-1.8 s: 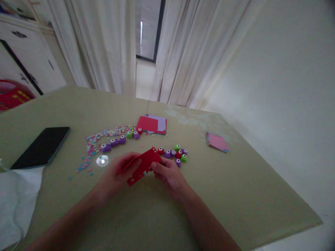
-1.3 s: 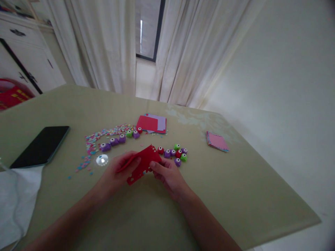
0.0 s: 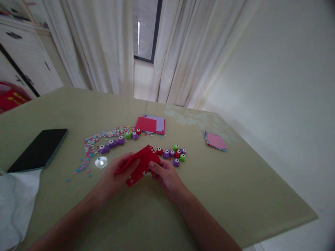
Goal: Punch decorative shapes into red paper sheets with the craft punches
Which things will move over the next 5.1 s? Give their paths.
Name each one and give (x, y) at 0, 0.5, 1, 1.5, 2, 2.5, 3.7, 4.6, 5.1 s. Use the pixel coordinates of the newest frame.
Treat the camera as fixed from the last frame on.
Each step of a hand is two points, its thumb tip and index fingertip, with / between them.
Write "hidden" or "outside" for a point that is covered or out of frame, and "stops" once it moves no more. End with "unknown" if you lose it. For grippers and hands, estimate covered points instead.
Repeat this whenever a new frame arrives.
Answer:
red paper sheet with punched edges: (139, 165) (139, 164) (139, 163) (138, 160) (139, 161) (140, 162) (139, 162) (135, 156) (131, 152)
left hand: (142, 162)/(144, 161) (142, 161)/(144, 162) (141, 158)/(143, 159) (140, 158)/(139, 158) (143, 158)/(142, 158) (143, 162)/(142, 159) (142, 160)/(142, 159) (137, 153)/(135, 152) (132, 148)/(127, 152)
right hand: (148, 163)/(149, 168) (147, 163)/(148, 168) (144, 167)/(144, 167) (148, 163)/(150, 160) (150, 161)/(150, 161) (149, 162)/(148, 161) (149, 164)/(147, 165) stops

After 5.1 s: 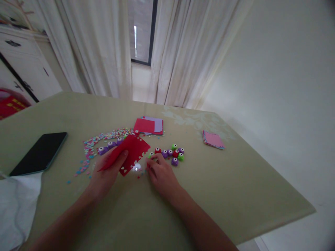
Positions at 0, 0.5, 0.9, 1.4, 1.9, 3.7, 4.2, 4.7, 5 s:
red paper sheet with punched edges: (129, 153) (102, 138) (110, 140) (121, 146) (130, 150) hidden (131, 151) stops
purple craft punch: (133, 137) (133, 137) (140, 147) (150, 161) (159, 154) (153, 159) stops
left hand: (131, 149)/(126, 153) (107, 140)/(107, 138) (110, 139)/(109, 137) (120, 145)/(118, 143) (128, 150)/(127, 148) unknown
right hand: (148, 167)/(144, 164) (149, 163)/(143, 158) (132, 143)/(132, 138) (147, 162)/(147, 155) (155, 154)/(158, 150) (154, 155)/(154, 155) stops

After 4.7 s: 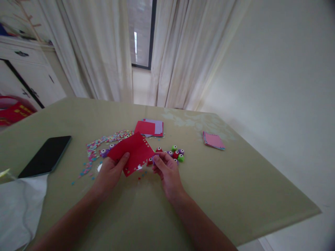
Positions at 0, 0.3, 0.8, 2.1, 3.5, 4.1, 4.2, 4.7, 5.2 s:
purple craft punch: (155, 161) (154, 161) (158, 158) (156, 157) (154, 164) (153, 166) (152, 166) (149, 164) (149, 163)
left hand: (134, 153)/(128, 158) (134, 151)/(132, 158) (134, 151)/(132, 157) (133, 150)/(132, 153) (134, 154)/(133, 152) (140, 160)/(139, 158) (140, 160)/(138, 158) (140, 158)/(135, 156) (138, 157)/(134, 155)
right hand: (154, 156)/(154, 156) (153, 157)/(154, 157) (159, 153)/(157, 154) (154, 155)/(153, 153) (154, 154)/(154, 161) (151, 156)/(151, 163) (151, 157)/(150, 162) (143, 166)/(148, 158) (144, 166)/(148, 158)

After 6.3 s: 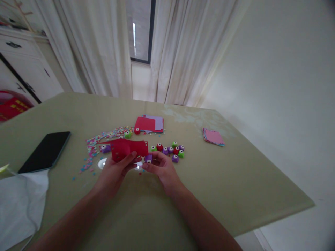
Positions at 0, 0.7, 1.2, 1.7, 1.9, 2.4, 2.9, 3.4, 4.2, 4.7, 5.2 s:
right hand: (141, 166)/(146, 156) (147, 158)/(148, 154) (144, 161)/(145, 155) (147, 157)/(144, 152) (146, 157)/(146, 148) (146, 158)/(146, 153) (143, 161)/(143, 155) (142, 163)/(145, 153) (142, 161)/(144, 151) (143, 160)/(145, 150) (140, 164)/(141, 155)

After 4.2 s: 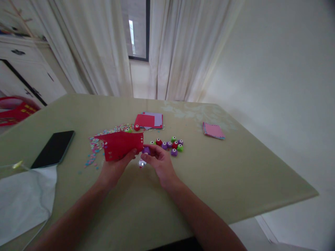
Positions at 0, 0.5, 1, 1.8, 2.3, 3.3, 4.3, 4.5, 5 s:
red paper sheet with punched edges: (122, 144) (123, 148) (125, 145) (130, 146) (128, 144) (133, 149) (124, 142) (120, 138) (89, 130)
purple craft punch: (146, 151) (147, 151) (145, 155) (145, 156) (145, 154) (146, 156) (144, 158) (144, 162) (137, 158)
left hand: (137, 149)/(134, 151) (137, 149)/(135, 149) (139, 149)/(135, 147) (142, 152)/(139, 146) (137, 149)/(136, 146) (141, 149)/(140, 148) (133, 146)/(129, 146) (129, 144)/(126, 144) (105, 133)/(102, 136)
right hand: (140, 155)/(143, 146) (141, 154)/(144, 145) (139, 157)/(140, 150) (138, 159)/(141, 150) (142, 154)/(144, 150) (143, 152)/(143, 154) (135, 161)/(139, 158) (143, 162)/(140, 158) (132, 155)/(129, 150)

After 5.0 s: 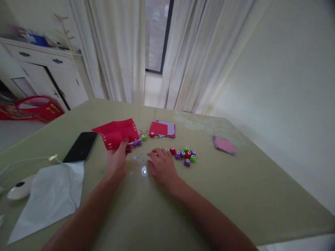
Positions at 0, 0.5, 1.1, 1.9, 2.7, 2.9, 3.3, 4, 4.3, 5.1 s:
red paper sheet with punched edges: (118, 133) (125, 135) (145, 144) (148, 147) (148, 152) (148, 153) (147, 149) (146, 149) (147, 153) (149, 152)
purple craft punch: (153, 164) (147, 160) hidden hidden hidden hidden hidden hidden hidden hidden
purple craft punch: (139, 142) (149, 149) (165, 160) stops
left hand: (131, 138)/(126, 140) (135, 140)/(133, 144) (153, 153)/(150, 157) (158, 155)/(154, 157) stops
right hand: (149, 160)/(146, 155) (149, 158)/(146, 154) (161, 163)/(162, 155) (161, 163)/(164, 153) (160, 165)/(165, 156) (161, 165)/(163, 157) (161, 165)/(166, 158) (161, 166)/(165, 160) (162, 163)/(166, 157) (163, 161)/(162, 158)

